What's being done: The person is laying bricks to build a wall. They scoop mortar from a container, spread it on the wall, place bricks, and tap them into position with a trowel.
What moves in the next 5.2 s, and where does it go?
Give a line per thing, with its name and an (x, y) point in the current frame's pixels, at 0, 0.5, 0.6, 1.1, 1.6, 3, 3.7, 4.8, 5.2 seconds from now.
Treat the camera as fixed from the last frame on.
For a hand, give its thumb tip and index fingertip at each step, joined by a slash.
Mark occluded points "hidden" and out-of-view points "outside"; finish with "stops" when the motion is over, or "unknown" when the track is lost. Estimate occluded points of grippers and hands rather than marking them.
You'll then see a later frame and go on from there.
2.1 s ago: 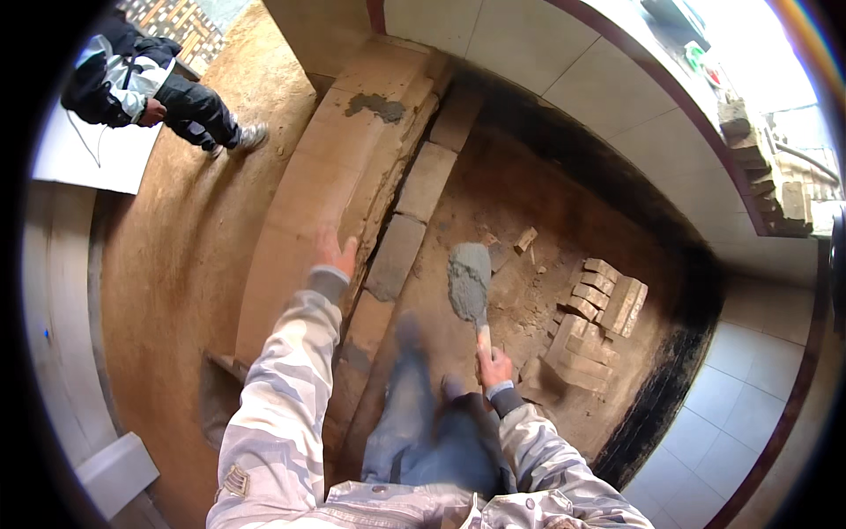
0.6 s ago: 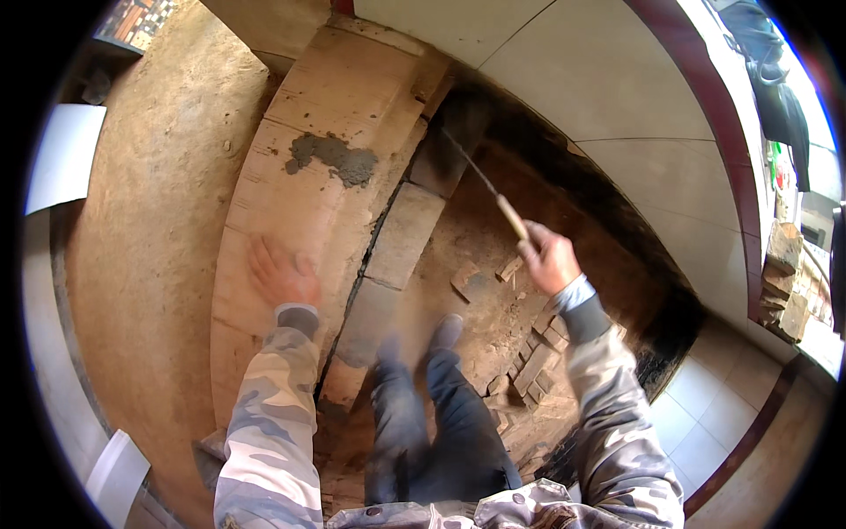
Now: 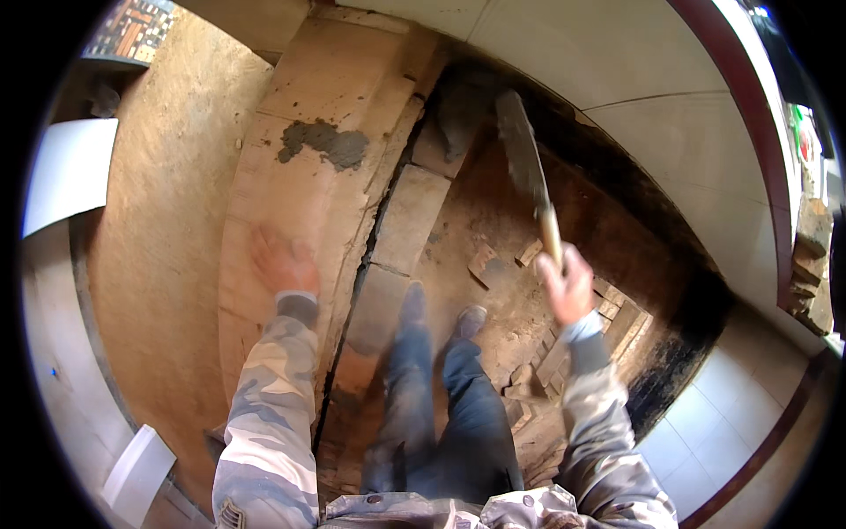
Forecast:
brick trowel with wooden handle: (531, 172) (514, 324) (525, 324) (540, 321) (549, 325) (512, 360) (498, 345) (485, 331) (475, 327)
mortar-stained half brick: (485, 266) (485, 266) (485, 266) (489, 261) (523, 302) (500, 337) (456, 107) (463, 92) (464, 90)
left hand: (297, 241)/(264, 223) (466, 291)/(461, 266) (483, 288)/(470, 261) (495, 280)/(479, 248) (491, 299)/(505, 273) (454, 290)/(524, 262) (475, 116)/(431, 81) (471, 117)/(434, 76) (467, 106)/(443, 70)
right hand: (541, 259)/(545, 253) (494, 365)/(489, 377) (507, 360)/(499, 372) (521, 353)/(513, 363) (533, 366)/(522, 377) (523, 379)/(508, 396) (509, 385)/(496, 399) (502, 364)/(488, 379) (493, 366)/(478, 379)

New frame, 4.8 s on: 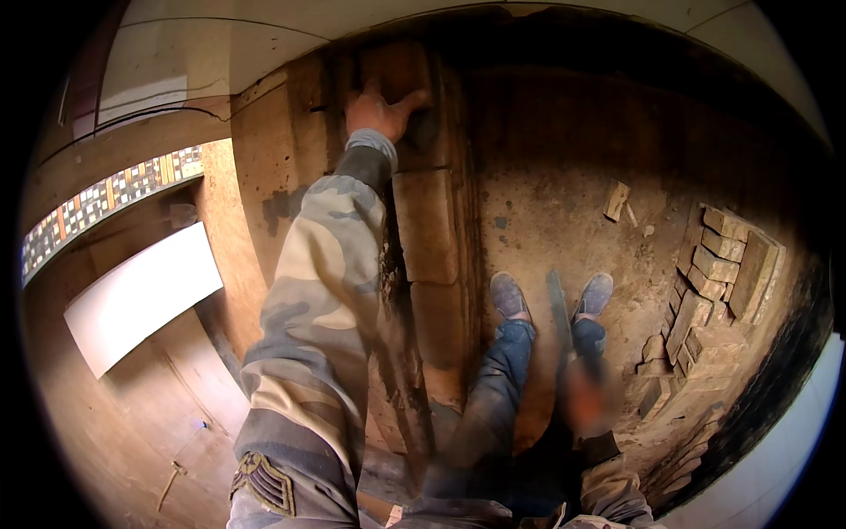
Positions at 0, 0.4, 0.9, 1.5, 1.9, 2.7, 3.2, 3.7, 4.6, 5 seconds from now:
brick trowel with wooden handle: (560, 324) (555, 319) (550, 296) (535, 273) (506, 201) (456, 97) (451, 188) (497, 113) (488, 181) (425, 250)
left hand: (420, 96)/(366, 82) (406, 89)/(368, 72) (391, 90)/(381, 50) (392, 92)/(383, 49) (392, 93)/(381, 50) (397, 95)/(382, 53) (398, 93)/(382, 52) (399, 93)/(385, 54) (383, 125)/(372, 97) (369, 324)/(350, 301)
right hand: (584, 363)/(573, 381) (580, 363)/(567, 379) (570, 351)/(556, 369) (558, 328)/(542, 348) (525, 265)/(507, 285) (483, 139)/(469, 169) (471, 271)/(478, 276) (518, 163)/(523, 177) (496, 260)/(506, 261) (463, 335)/(476, 336)

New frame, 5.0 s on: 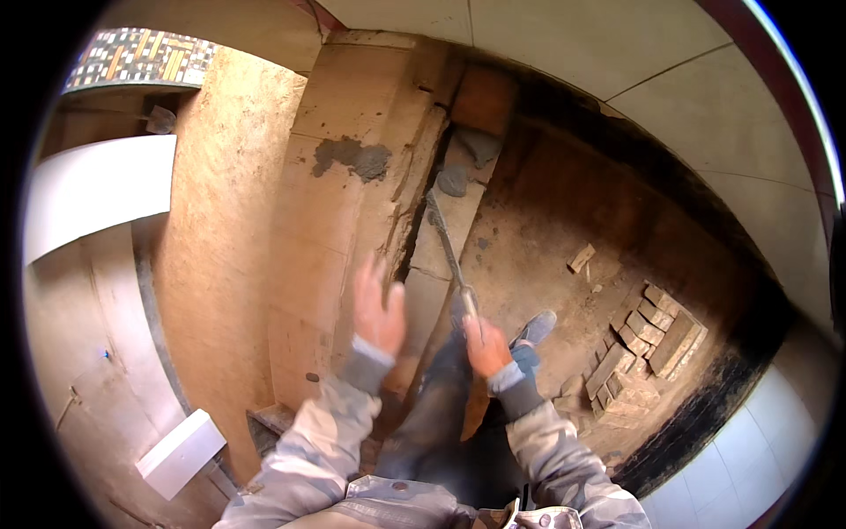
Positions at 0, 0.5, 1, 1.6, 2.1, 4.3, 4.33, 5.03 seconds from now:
brick trowel with wooden handle: (447, 245) (485, 177) (548, 186) (515, 133) (517, 291) (301, 442) stops
left hand: (394, 292)/(381, 265) (470, 422)/(461, 406) (479, 184)/(467, 170) (447, 110)/(462, 118) (472, 416)/(458, 399) (394, 508)/(399, 505) (393, 508)/(397, 506) (398, 512)/(405, 509)
right hand: (462, 323)/(466, 328) (505, 244)/(496, 272) (554, 272)/(563, 278) (540, 200)/(550, 201) (528, 363)/(541, 358) (332, 461)/(337, 458) (330, 460)/(336, 457) (328, 463)/(342, 461)

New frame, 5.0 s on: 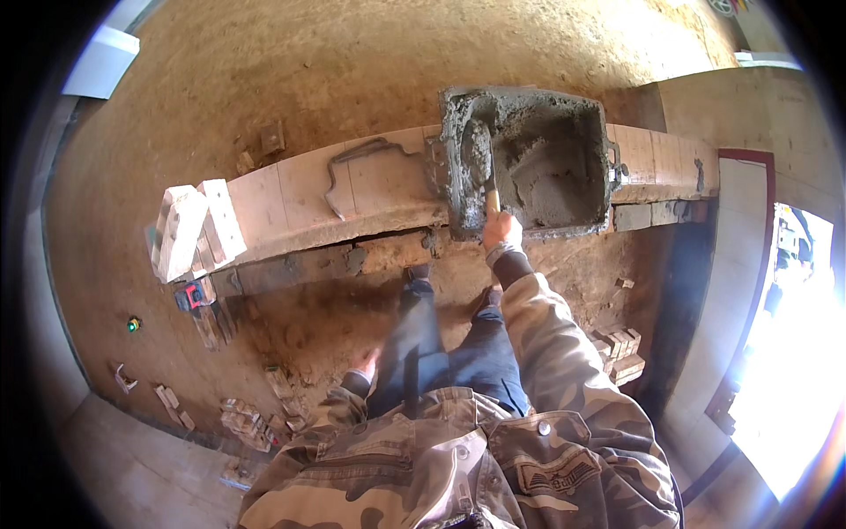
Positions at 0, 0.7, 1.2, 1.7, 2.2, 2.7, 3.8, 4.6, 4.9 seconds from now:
brick trowel with wooden handle: (484, 161) (506, 146) (607, 251) (637, 252) (681, 223) (685, 221) (696, 231) (689, 227) (682, 229)
left hand: (376, 348)/(378, 352) (373, 337)/(371, 340) (441, 327)/(425, 316) (563, 316)/(551, 282) (588, 294)/(580, 268) (595, 288)/(585, 265) stops
right hand: (490, 207)/(492, 222) (504, 206)/(497, 228) (593, 311)/(583, 322) (619, 282)/(611, 289) (666, 230)/(661, 232) (675, 242)/(669, 248) (700, 258)/(702, 260) (684, 256)/(686, 251) (679, 259)/(680, 254)

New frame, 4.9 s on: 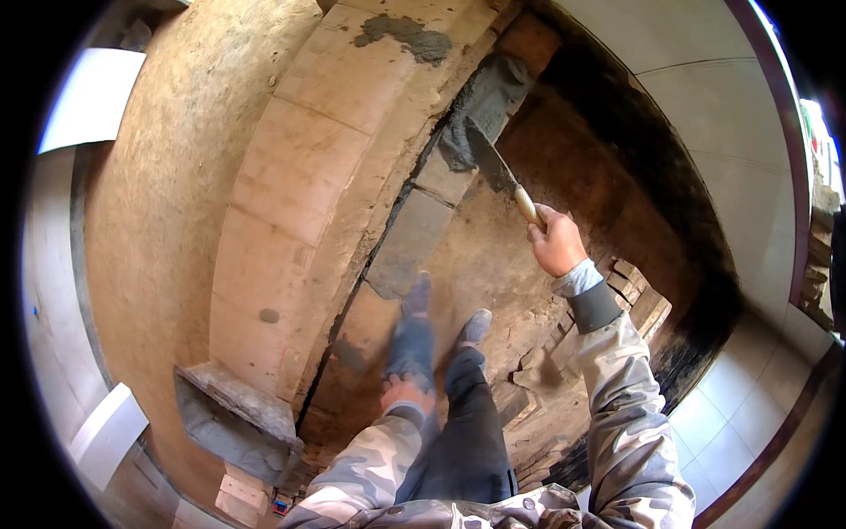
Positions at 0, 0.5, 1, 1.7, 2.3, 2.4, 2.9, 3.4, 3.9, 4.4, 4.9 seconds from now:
brick trowel with wooden handle: (493, 164) (488, 126) (471, 168) (460, 185) (516, 136) (489, 142) (496, 293) (535, 376) (540, 373) (544, 368) (577, 332)
full-length tan brick: (639, 316) (639, 316) (639, 316) (639, 316) (639, 316) (639, 316) (639, 316) (639, 316) (633, 303) (626, 372) (615, 352)
left hand: (429, 392)/(406, 377) (427, 392)/(405, 377) (424, 389)/(402, 374) (424, 395)/(400, 380) (423, 393)/(400, 378) (424, 393)/(402, 377) (418, 391)/(392, 376) (595, 339)/(592, 315) (627, 315)/(618, 298) (631, 338)/(621, 336) (593, 312)/(612, 321)
right hand: (533, 228)/(532, 208) (482, 176)/(487, 165) (468, 245)/(465, 238) (482, 224)/(482, 236) (520, 175)/(506, 198) (498, 185)/(486, 207) (494, 333)/(484, 345) (528, 402)/(515, 416) (529, 400)/(522, 415) (535, 393)/(523, 408) (571, 374)/(559, 391)

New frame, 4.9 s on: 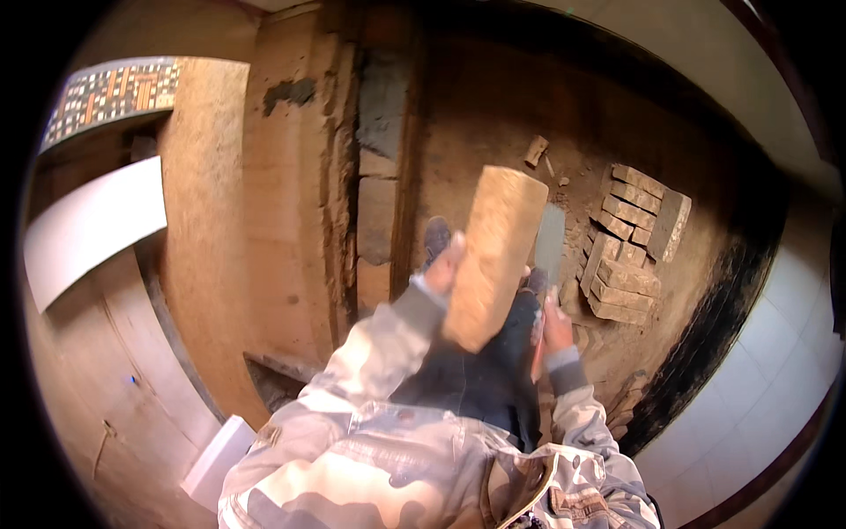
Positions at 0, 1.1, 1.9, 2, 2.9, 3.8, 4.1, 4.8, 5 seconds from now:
brick trowel with wooden handle: (547, 251) (503, 183) (374, 121) (404, 157) (520, 256) (492, 241) (472, 229) (454, 226) (457, 225)
full-length tan brick: (494, 258) (159, 234) (335, 202) (324, 195) (372, 86) stops
left hand: (449, 225)/(509, 229) (137, 203)/(158, 129) (314, 214)/(349, 163) (301, 207)/(334, 159) (390, 93)/(345, 79) (378, 100)/(357, 66) (370, 117)/(367, 79) stops
right hand: (551, 295)/(543, 315) (529, 245)/(533, 269) (458, 235)/(446, 177) (496, 261)/(482, 209) (531, 297)/(520, 318) (506, 287)/(495, 309) (488, 274)/(478, 295) (471, 268)/(462, 289) (473, 268)/(466, 288)

